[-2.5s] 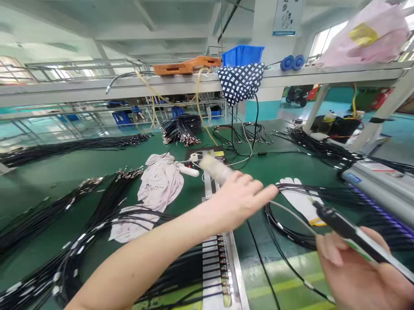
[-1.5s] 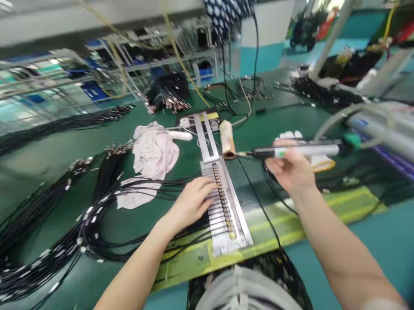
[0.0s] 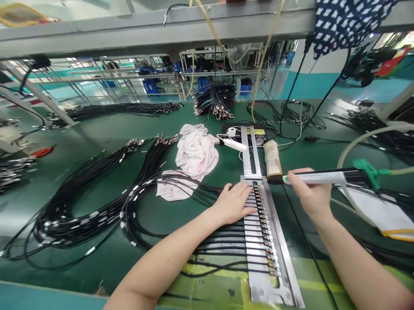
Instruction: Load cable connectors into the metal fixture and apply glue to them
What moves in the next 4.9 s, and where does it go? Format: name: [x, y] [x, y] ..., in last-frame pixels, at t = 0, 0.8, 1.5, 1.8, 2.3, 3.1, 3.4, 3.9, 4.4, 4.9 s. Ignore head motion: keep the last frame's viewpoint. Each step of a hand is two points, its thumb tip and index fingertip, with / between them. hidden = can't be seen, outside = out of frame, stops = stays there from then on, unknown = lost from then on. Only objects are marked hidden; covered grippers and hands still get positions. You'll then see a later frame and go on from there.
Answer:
left hand: [257, 211]/[253, 190] [255, 206]/[243, 184] [255, 207]/[247, 189] stops

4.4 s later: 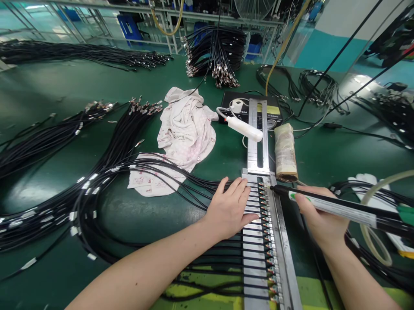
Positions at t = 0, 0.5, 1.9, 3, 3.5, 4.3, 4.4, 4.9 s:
black glue syringe with white label and green cap: [341, 208] [350, 212] [343, 211] [347, 213] [346, 212] [352, 213] [354, 214] [347, 214]
right hand: [296, 192]/[298, 189] [304, 195]/[306, 189] [298, 195]/[301, 193] [299, 195]/[301, 193] [298, 195]/[301, 195] [301, 196]/[304, 193] [303, 197]/[306, 193] [298, 198]/[301, 196]

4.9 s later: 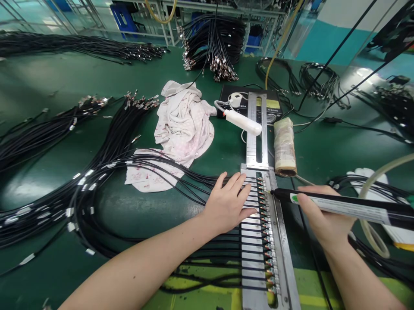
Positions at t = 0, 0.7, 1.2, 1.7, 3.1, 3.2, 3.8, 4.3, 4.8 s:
black glue syringe with white label and green cap: [346, 208] [348, 209] [348, 208] [375, 226] [356, 233] [357, 233] [357, 234] [355, 232] [368, 237]
right hand: [297, 192]/[300, 190] [297, 193]/[300, 191] [298, 192]/[300, 191] [312, 202]/[313, 196] [305, 208]/[306, 206] [305, 209]/[307, 207] [304, 208]/[306, 206] [303, 207]/[303, 203] [312, 212]/[312, 205]

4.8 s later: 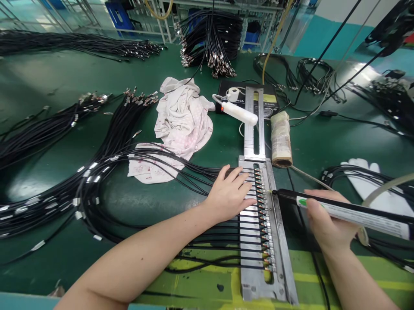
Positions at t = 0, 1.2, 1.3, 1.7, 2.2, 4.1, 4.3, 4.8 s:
left hand: [256, 200]/[249, 187] [256, 200]/[250, 187] [256, 200]/[250, 187] [256, 199]/[250, 187] [256, 200]/[250, 187] [257, 203]/[249, 196] stops

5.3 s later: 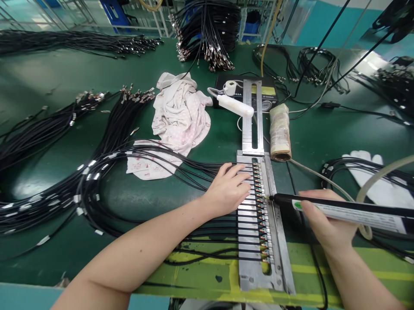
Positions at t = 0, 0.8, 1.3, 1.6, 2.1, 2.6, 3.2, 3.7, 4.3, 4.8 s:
black glue syringe with white label and green cap: [354, 214] [354, 213] [358, 219] [361, 222] [358, 221] [361, 222] [363, 223] [366, 227] [360, 225] [363, 226]

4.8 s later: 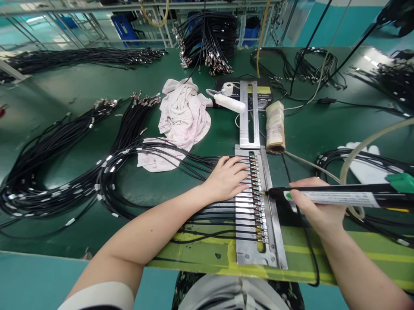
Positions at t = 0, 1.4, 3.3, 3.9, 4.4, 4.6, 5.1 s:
black glue syringe with white label and green cap: [337, 196] [408, 217] [290, 180] stops
left hand: [249, 186]/[245, 179] [248, 184]/[245, 179] [233, 187]/[226, 187] [235, 185]/[232, 188] [231, 185]/[231, 188] [231, 183]/[229, 187] [236, 192]/[232, 193]
right hand: [289, 187]/[291, 187] [330, 181]/[342, 166] unknown

